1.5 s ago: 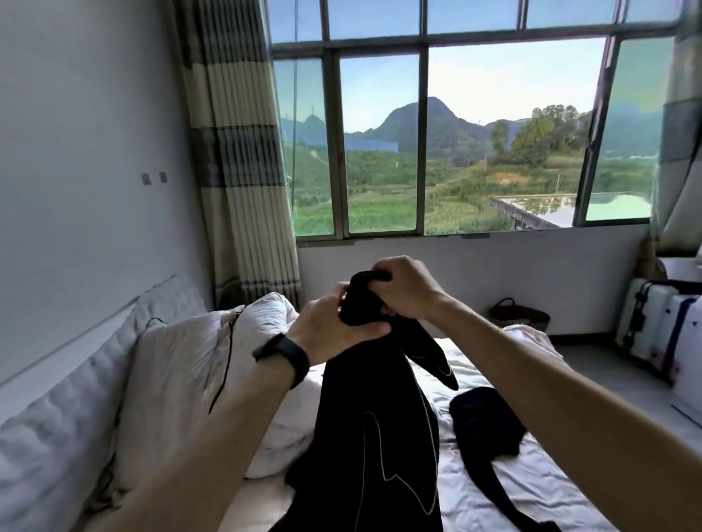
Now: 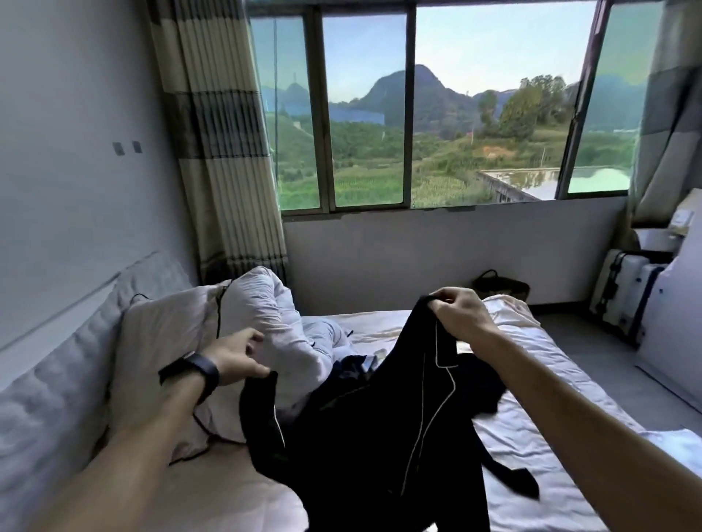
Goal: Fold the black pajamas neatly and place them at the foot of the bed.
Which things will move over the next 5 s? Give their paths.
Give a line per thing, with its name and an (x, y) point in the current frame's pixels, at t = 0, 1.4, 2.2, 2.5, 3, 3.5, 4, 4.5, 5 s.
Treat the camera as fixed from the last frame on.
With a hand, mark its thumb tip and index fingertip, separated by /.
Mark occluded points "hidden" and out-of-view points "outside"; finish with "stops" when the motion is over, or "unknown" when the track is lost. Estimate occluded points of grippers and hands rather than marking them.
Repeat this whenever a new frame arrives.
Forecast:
black pajama shirt with white piping: (378, 450) (393, 503) outside outside outside (411, 426) (383, 410) (375, 444) (344, 445)
left hand: (274, 379)/(260, 353) (296, 414)/(299, 415) (312, 448)/(314, 444) (315, 431)/(317, 422) (336, 441)/(328, 431) (324, 300)/(336, 317) (331, 302)/(292, 309) (303, 378)/(301, 365) (272, 325)/(274, 340)
right hand: (426, 304)/(421, 306) (458, 417)/(458, 409) (486, 488)/(489, 481) (494, 487)/(488, 464) (456, 478)/(470, 476) (467, 311)/(460, 332) (462, 295)/(461, 310) (441, 308)/(448, 327) (407, 328)/(423, 347)

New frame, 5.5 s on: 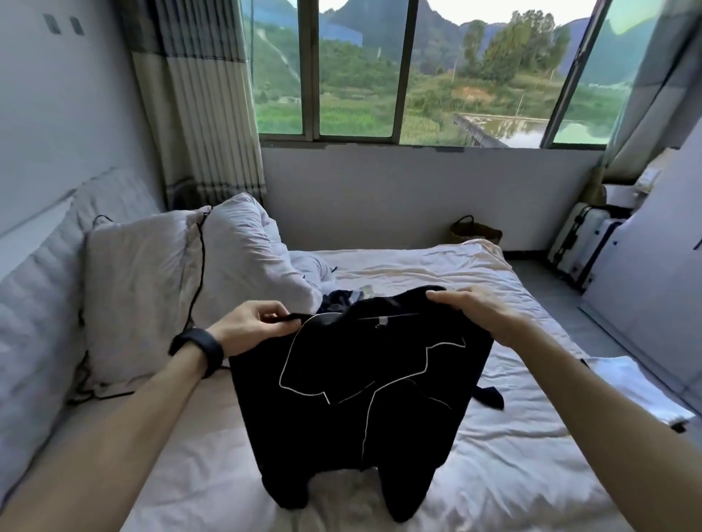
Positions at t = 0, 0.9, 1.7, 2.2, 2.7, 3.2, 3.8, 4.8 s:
black pajama shirt with white piping: (356, 395) (323, 394) (373, 462) (376, 449) (388, 509) outside (299, 427) (307, 476)
left hand: (307, 319)/(292, 331) (236, 260)/(235, 265) (248, 334)/(235, 333) (241, 306)/(223, 339) (203, 427)/(183, 407) (161, 377)/(109, 401) (245, 344)/(230, 348) outside
right hand: (424, 296)/(440, 316) (448, 281)/(441, 279) (465, 321)/(474, 322) (489, 293)/(485, 318) (512, 351)/(522, 374) (477, 331)/(495, 356) (364, 334)/(377, 343) outside

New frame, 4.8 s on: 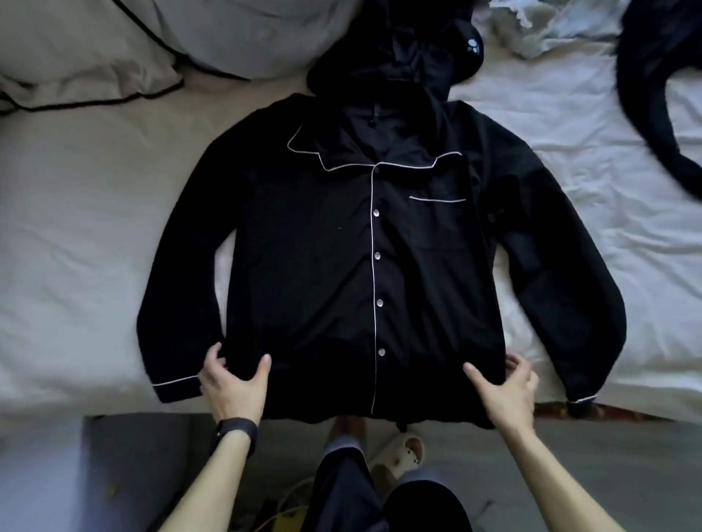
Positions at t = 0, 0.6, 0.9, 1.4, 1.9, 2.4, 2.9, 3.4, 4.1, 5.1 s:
black pajama shirt with white piping: (371, 269) (380, 297) (377, 298) (377, 282) (375, 270) (378, 233) (382, 211) (381, 228) (387, 238) (554, 187)
left hand: (268, 358)/(224, 348) (262, 422)/(248, 415) (235, 437)/(219, 430) (345, 302)/(333, 265) (351, 225)/(338, 193) (339, 116)/(308, 120) (329, 70)/(306, 75) (365, 149)/(347, 116) (481, 251)/(468, 224) (624, 187)/(613, 181)
right hand: (466, 366)/(503, 359) (502, 417)/(503, 423) (510, 437)/(517, 431) (399, 311)/(413, 277) (411, 224)/(427, 194) (424, 128)/(448, 130) (430, 79)/(439, 80) (398, 158)/(419, 131) (605, 313)/(609, 321) outside

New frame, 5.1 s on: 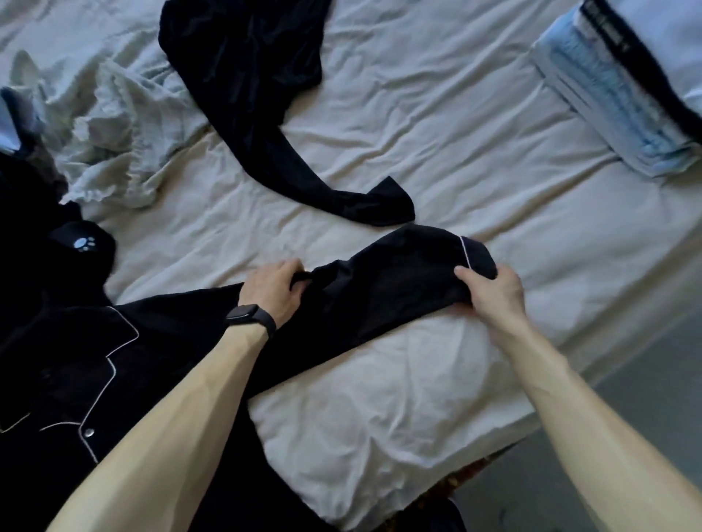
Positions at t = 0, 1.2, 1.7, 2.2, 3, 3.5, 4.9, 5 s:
black pajama shirt with white piping: (165, 422) (175, 366) outside outside outside (140, 517) (125, 505) (126, 504)
left hand: (306, 276)/(298, 272) (430, 216)/(429, 214) (146, 441)/(127, 442) outside (126, 475)/(111, 447) (124, 395)/(124, 378) (124, 342)/(132, 322) (126, 339)/(133, 334)
right hand: (453, 264)/(463, 267) (457, 257)/(473, 246) (189, 472)/(186, 461) outside (214, 454)/(228, 446) (177, 464)/(186, 471) (194, 420)/(200, 423) (210, 408)/(206, 419)

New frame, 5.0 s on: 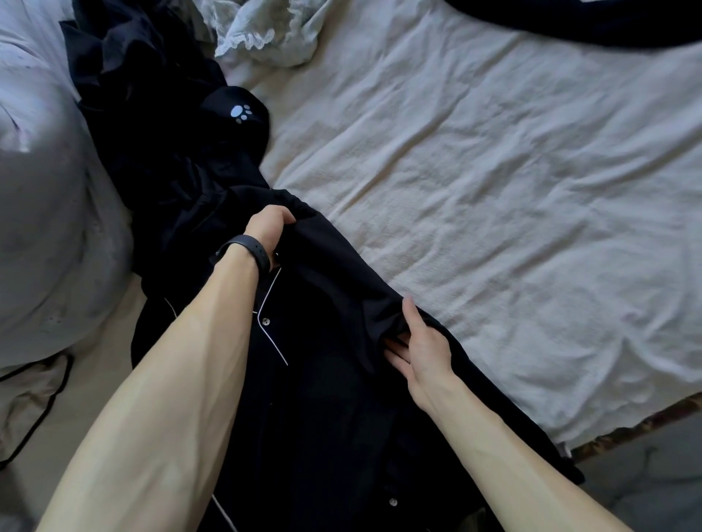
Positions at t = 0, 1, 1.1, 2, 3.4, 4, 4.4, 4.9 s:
black pajama shirt with white piping: (324, 389) (305, 430) (300, 438) (293, 429) (206, 506) outside (147, 528) outside
left hand: (296, 223)/(296, 221) (290, 531)/(277, 505) outside/(281, 517) outside/(299, 506) outside outside outside outside
right hand: (400, 299)/(388, 313) (337, 512)/(357, 507) outside/(349, 529) (319, 439)/(309, 391) (174, 527)/(167, 498) (66, 485)/(73, 473) (120, 503)/(114, 465) (91, 529)/(119, 501)

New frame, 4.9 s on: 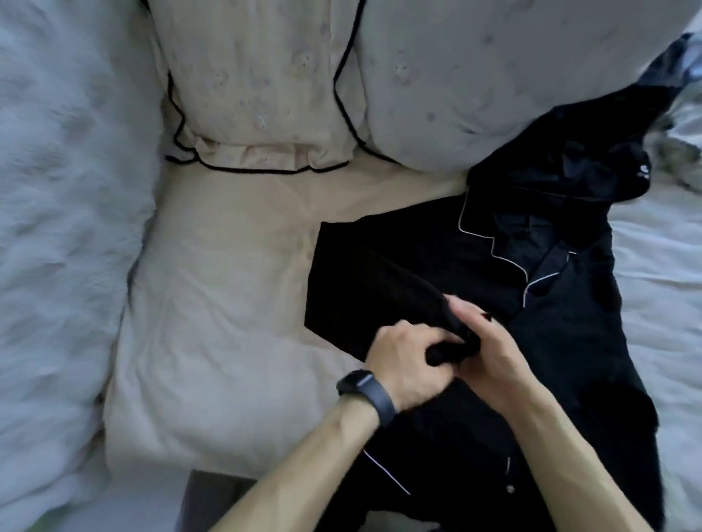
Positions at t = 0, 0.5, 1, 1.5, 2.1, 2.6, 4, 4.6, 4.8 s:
black pajama shirt with white piping: (505, 373) (529, 385) (535, 386) (510, 381) (462, 351) (457, 348) (499, 358) (503, 367) (519, 365)
left hand: (455, 365)/(462, 342) (484, 400)/(471, 355) (428, 346)/(432, 310) (427, 345)/(431, 320) (367, 307)/(371, 293) (382, 289)/(379, 296) (431, 235)/(401, 232) (434, 241)/(408, 226) (468, 262)/(459, 224)
right hand: (454, 301)/(436, 300) (613, 501)/(639, 508) (639, 531)/(653, 501) (502, 283)/(515, 266) (433, 221)/(435, 216) (421, 214)/(417, 205) (546, 408)/(572, 389) (613, 428)/(630, 423) (624, 397)/(644, 394)

